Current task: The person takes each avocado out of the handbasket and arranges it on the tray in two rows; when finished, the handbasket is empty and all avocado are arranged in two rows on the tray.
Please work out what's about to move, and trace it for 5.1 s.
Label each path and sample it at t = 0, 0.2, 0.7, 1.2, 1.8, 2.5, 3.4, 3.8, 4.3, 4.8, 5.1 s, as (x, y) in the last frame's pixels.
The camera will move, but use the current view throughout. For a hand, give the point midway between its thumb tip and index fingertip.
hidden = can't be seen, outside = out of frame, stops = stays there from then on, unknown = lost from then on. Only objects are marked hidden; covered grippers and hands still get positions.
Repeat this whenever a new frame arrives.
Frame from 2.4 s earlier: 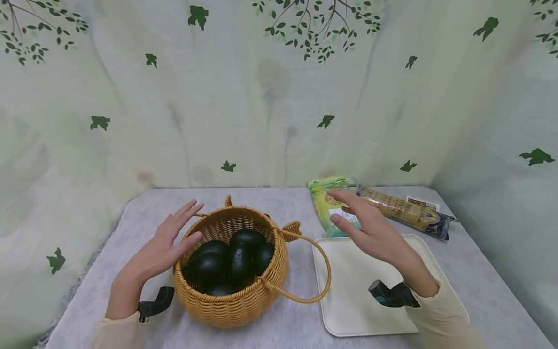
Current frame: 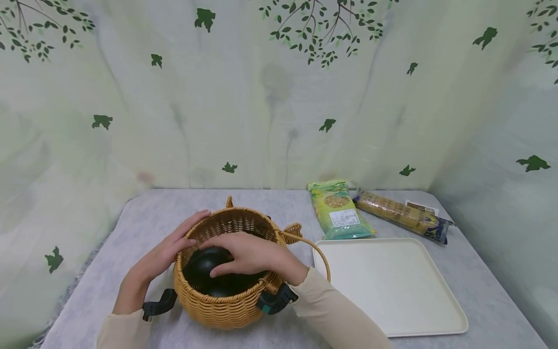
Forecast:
dark green avocado: (207, 269) (207, 269) (206, 272) (207, 268) (211, 268) (212, 268) (219, 257) (230, 252) (248, 249) (266, 246) (276, 242)
right hand: (197, 261) (197, 264) (196, 269) (199, 266) (199, 267) (199, 267) (207, 256) (218, 253) (238, 248) (260, 244) (271, 240)

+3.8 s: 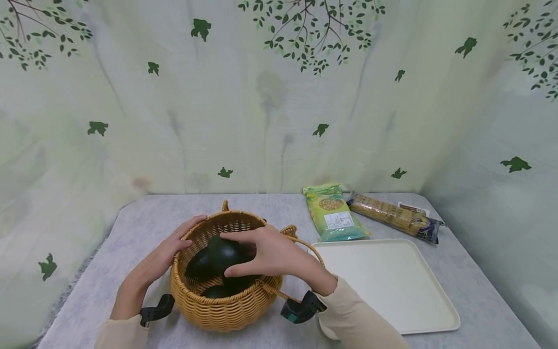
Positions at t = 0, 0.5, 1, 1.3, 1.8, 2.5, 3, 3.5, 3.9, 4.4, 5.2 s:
dark green avocado: (228, 254) (245, 249) (264, 246) (274, 241) (290, 236) (305, 229) (320, 230) (331, 237) (337, 243) (337, 251) (323, 255)
right hand: (215, 254) (235, 250) (257, 245) (267, 241) (282, 237) (299, 230) (315, 232) (325, 239) (331, 242) (330, 250) (317, 255)

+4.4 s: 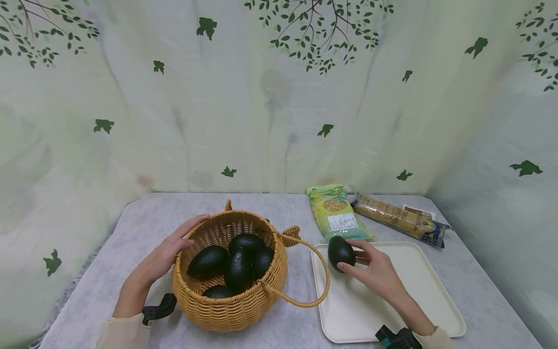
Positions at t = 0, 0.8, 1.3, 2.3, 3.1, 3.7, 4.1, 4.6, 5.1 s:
dark green avocado: (341, 254) (327, 257) stops
right hand: (333, 252) (320, 257) (323, 254) (322, 234) (283, 225) (256, 225) (240, 226) (222, 229) (212, 235)

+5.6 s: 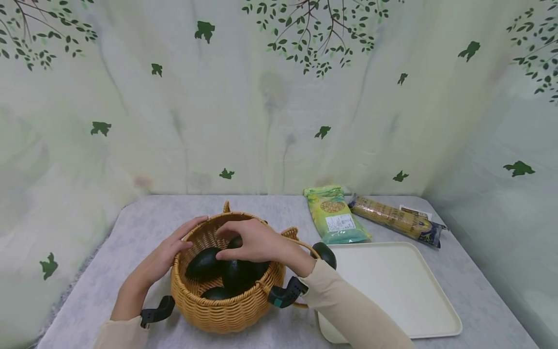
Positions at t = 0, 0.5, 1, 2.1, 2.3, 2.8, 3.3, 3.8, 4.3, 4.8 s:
dark green avocado: (236, 273) (236, 273) (236, 273) (237, 273) (236, 273) (236, 274) (237, 272) (226, 264) (228, 252) (234, 249)
right hand: (209, 245) (204, 241) (208, 251) (210, 266) (211, 268) (211, 269) (212, 271) (204, 258) (211, 243) (223, 238)

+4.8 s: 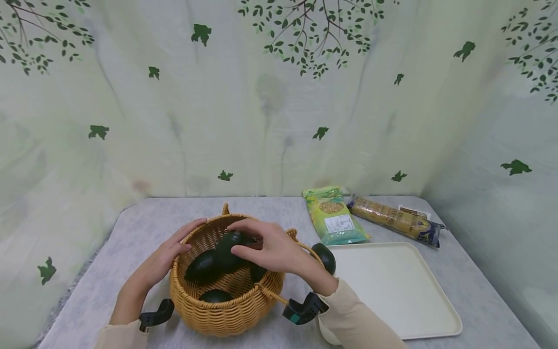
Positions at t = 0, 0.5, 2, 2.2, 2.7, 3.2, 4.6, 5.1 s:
dark green avocado: (232, 251) (240, 252) (271, 239) (274, 238) (273, 238) (270, 240) (313, 248) (324, 242)
right hand: (221, 240) (234, 240) (269, 225) (271, 225) (269, 226) (259, 239) (304, 244) (315, 237)

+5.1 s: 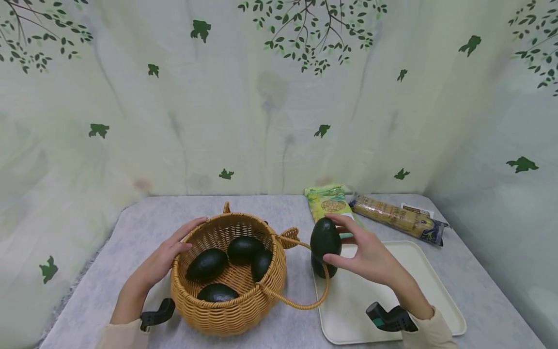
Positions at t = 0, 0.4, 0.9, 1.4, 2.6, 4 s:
dark green avocado: (325, 241) (337, 236) (345, 236) (350, 241) (351, 257) (350, 260)
right hand: (316, 236) (328, 231) (333, 232) (339, 235) (336, 249) (330, 230)

